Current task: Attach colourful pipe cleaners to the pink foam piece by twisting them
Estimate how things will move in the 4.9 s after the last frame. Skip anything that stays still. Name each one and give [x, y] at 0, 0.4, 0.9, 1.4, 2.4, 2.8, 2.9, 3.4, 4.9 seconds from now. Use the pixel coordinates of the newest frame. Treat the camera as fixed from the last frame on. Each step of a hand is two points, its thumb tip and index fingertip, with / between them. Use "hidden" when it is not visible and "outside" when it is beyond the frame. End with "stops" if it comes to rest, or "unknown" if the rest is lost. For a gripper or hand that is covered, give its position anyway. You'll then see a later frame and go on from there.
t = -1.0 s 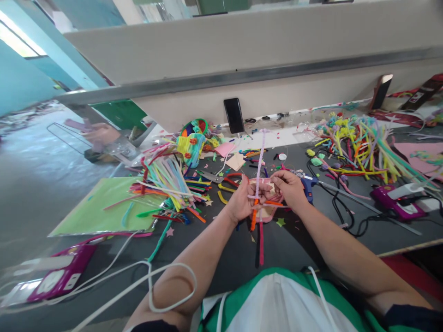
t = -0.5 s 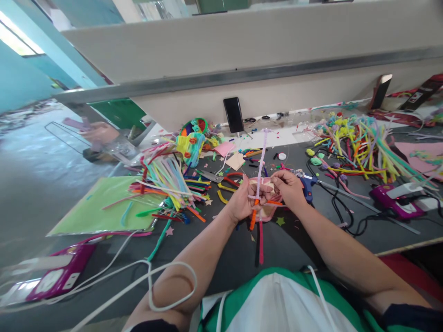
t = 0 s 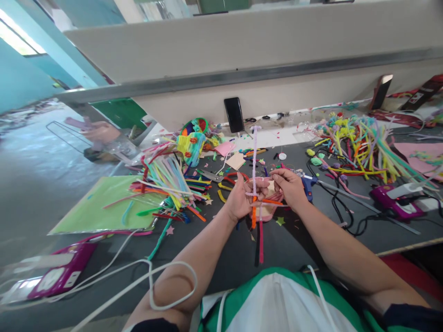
wire hoop with lilac pipe cleaner stem and orange tip: [254, 170] [260, 170] [258, 169] [262, 171] [244, 165] [247, 165] [247, 165] [251, 165] [260, 162]
left hand: [240, 172]/[268, 183] [245, 174]/[271, 188] [244, 173]/[270, 187] [247, 175]/[272, 189] [236, 171]/[257, 179] [237, 171]/[259, 181] [237, 171]/[260, 181] [241, 172]/[261, 183] [267, 191]/[266, 184]
right hand: [273, 176]/[271, 174] [273, 177]/[270, 176] [273, 178]/[271, 177] [275, 178]/[273, 179] [276, 174]/[277, 167] [274, 175]/[274, 169] [274, 176]/[273, 170] [271, 179]/[268, 174] [263, 170]/[261, 163]

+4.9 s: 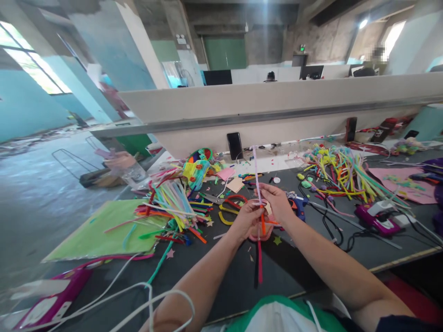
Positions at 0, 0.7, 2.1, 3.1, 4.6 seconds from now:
wire hoop with lilac pipe cleaner stem and orange tip: [258, 184] [265, 179] [251, 191] [248, 194] [254, 191]
left hand: [264, 209]/[263, 204] [248, 195]/[249, 193] [226, 170]/[230, 165] [228, 170]/[236, 163] [228, 171]/[231, 172]
right hand: [260, 190]/[258, 185] [267, 192]/[264, 193] [256, 203]/[254, 204] [254, 206]/[253, 208] [259, 201]/[257, 202]

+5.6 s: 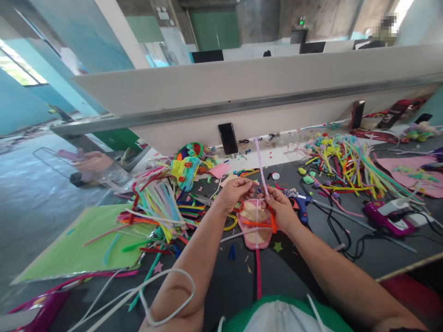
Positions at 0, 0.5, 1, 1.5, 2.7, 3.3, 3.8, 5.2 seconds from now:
wire hoop with lilac pipe cleaner stem and orange tip: [264, 180] [263, 179] [263, 180] [263, 180] [282, 173] [276, 164] [275, 164] [249, 178]
long pale pink pipe cleaner: [246, 231] [246, 231] [246, 231] [246, 231] [257, 224] [231, 196] [234, 190] [252, 208]
left hand: [255, 183]/[257, 186] [247, 180]/[251, 181] [250, 182]/[252, 184] [250, 182]/[251, 184] [259, 232]/[260, 232] [239, 203]/[236, 201] [237, 208]/[237, 207] [252, 215]/[253, 206]
right hand: [265, 197]/[263, 190] [266, 197]/[263, 191] [265, 197]/[263, 192] [265, 198]/[262, 193] [279, 188]/[279, 181] [275, 191]/[279, 187] [272, 192]/[276, 191] [258, 209]/[258, 207]

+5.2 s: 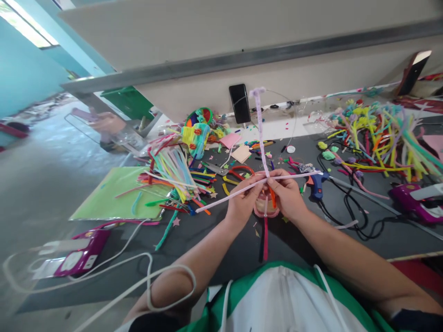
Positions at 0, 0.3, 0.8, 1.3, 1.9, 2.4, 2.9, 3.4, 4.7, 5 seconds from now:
wire hoop with lilac pipe cleaner stem and orange tip: [262, 144] [255, 141] [251, 140] [264, 136] [263, 141] [263, 142] [257, 144] [240, 153] [245, 152] [246, 154]
long pale pink pipe cleaner: [262, 181] [257, 183] [251, 188] [253, 181] [257, 176] [224, 179] [229, 182] [256, 183] [254, 189] [259, 194]
left hand: [263, 185]/[265, 176] [260, 185]/[263, 180] [259, 187]/[260, 184] [254, 183]/[256, 177] [248, 176]/[245, 178] [234, 172]/[233, 175] [241, 177]/[240, 179] [260, 185]/[260, 185] [259, 191]/[257, 188] [261, 196]/[265, 190]
right hand: [270, 179]/[271, 176] [269, 181]/[269, 177] [267, 184]/[266, 180] [269, 179]/[271, 174] [270, 177]/[270, 174] [278, 170]/[273, 167] [277, 170]/[279, 158] [262, 181]/[263, 179] [266, 182]/[264, 181] [265, 186]/[262, 185]

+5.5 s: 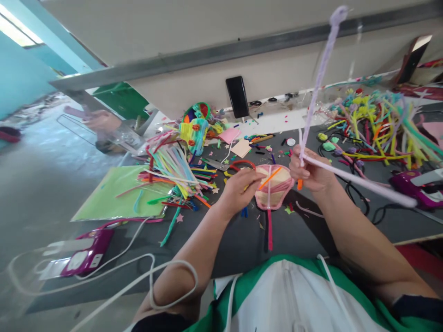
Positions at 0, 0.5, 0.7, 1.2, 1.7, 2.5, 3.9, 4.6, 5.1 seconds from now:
wire hoop with lilac pipe cleaner stem and orange tip: [315, 97] [299, 112] [297, 115] [261, 137] [242, 157] [240, 150] [250, 144] [250, 147] [269, 152]
long pale pink pipe cleaner: [329, 169] [293, 164] [292, 156] [268, 176] [270, 189] [263, 178] [262, 171] [263, 176] [267, 183]
left hand: [259, 184]/[267, 178] [264, 194]/[273, 194] [266, 195]/[272, 194] [260, 181]/[266, 175] [267, 190]/[272, 187] [264, 176]/[262, 174] [258, 172]/[256, 174] [260, 173]/[260, 175] [268, 181]/[266, 184]
right hand: [301, 155]/[296, 155] [299, 153]/[296, 153] [298, 152]/[297, 155] [279, 165]/[280, 165] [270, 180]/[268, 182] [268, 173]/[270, 173] [272, 168]/[269, 170] [267, 171]/[267, 173] [266, 174]/[265, 176]

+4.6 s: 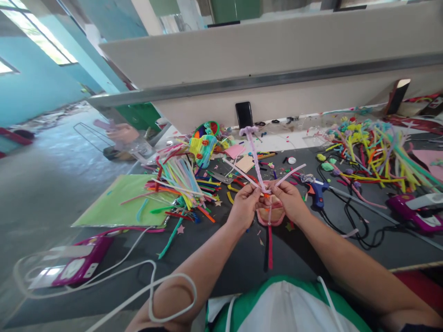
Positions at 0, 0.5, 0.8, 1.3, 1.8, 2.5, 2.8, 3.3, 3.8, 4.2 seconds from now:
wire hoop with lilac pipe cleaner stem and orange tip: [256, 164] [273, 170] [279, 170] [287, 174] [277, 162] [272, 165] [270, 165] [269, 165] [260, 162] [264, 160]
long pale pink pipe cleaner: [267, 191] [270, 198] [270, 198] [271, 198] [270, 193] [269, 193] [268, 193] stops
left hand: [264, 188]/[264, 190] [271, 197]/[269, 199] [273, 198]/[267, 200] [274, 198]/[268, 201] [269, 192]/[265, 192] [267, 190]/[267, 186] [264, 195]/[266, 188] [259, 184]/[259, 189] [254, 183]/[252, 190] [254, 186]/[252, 190]
right hand: [271, 187]/[270, 189] [269, 190]/[268, 191] [267, 192]/[274, 187] [270, 194]/[268, 192] [270, 188]/[274, 182] [267, 190]/[272, 183] [267, 190]/[271, 183] [265, 191]/[269, 184] [268, 189]/[275, 185] [270, 189]/[278, 183]

